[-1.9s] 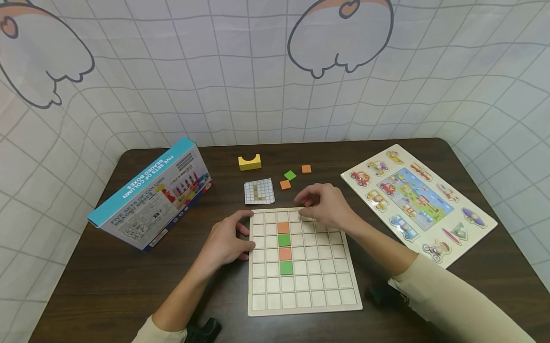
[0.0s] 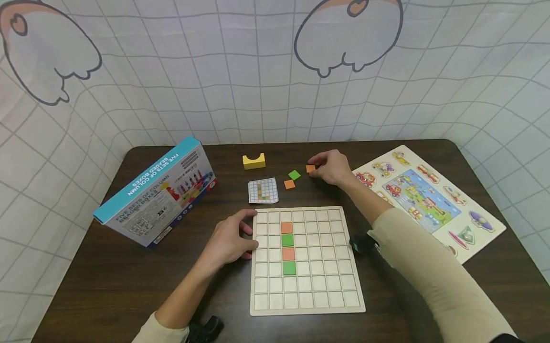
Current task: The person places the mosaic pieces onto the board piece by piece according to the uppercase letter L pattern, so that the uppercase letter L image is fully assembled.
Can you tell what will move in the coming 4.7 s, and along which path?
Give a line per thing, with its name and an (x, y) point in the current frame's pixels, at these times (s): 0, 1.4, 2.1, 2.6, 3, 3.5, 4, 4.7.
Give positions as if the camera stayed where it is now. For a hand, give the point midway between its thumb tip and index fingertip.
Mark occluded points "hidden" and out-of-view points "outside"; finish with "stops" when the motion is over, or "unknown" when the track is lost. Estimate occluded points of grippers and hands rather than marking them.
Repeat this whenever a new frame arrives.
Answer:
orange square mosaic tile: (311, 170) (317, 173) (312, 193) (307, 214) (306, 230) (304, 250) (299, 266) (294, 280)
right hand: (308, 169) (313, 173) (309, 193) (304, 214) (303, 229) (301, 249) (297, 265) (294, 278)

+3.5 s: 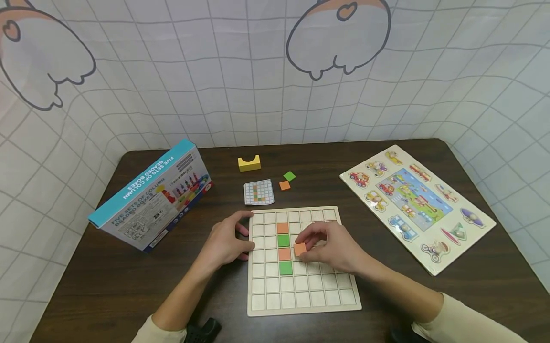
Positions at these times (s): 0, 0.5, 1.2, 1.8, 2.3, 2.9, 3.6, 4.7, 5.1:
orange square mosaic tile: (300, 250) (295, 266) (290, 280) (289, 283) stops
right hand: (297, 249) (294, 265) (290, 278) (288, 281) (287, 283) (289, 268) (293, 221) (294, 178) (291, 177)

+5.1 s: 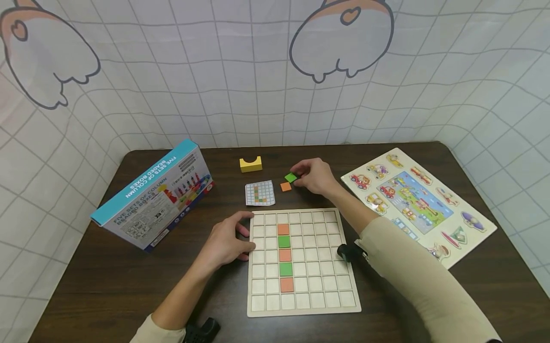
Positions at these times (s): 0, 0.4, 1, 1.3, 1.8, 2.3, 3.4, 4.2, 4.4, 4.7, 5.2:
green square mosaic tile: (290, 177) (291, 178) (292, 178) (293, 177) (298, 180) (301, 191) (305, 239) (304, 268) (303, 275) (303, 280) (302, 283)
right hand: (292, 178) (288, 179) (288, 179) (289, 179) (294, 181) (297, 192) (302, 239) (300, 268) (299, 274) (299, 278) (300, 281)

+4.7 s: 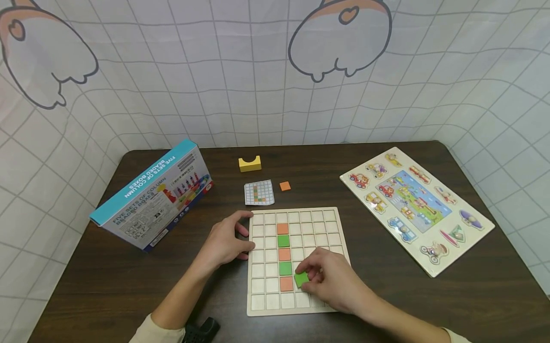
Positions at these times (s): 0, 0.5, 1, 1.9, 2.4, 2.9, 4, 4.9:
right hand: (298, 277) (299, 280) (300, 280) (300, 265) (302, 221) (294, 197) (284, 186) (282, 187)

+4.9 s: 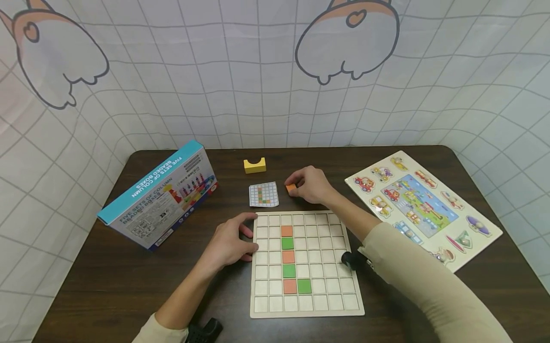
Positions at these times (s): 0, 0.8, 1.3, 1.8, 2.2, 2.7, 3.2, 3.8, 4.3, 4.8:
orange square mosaic tile: (291, 189) (300, 191) (303, 202) (307, 221) (314, 236) (317, 252) (320, 270) (319, 282) stops
right hand: (287, 189) (295, 191) (298, 202) (302, 222) (308, 235) (312, 252) (315, 268) (316, 280) stops

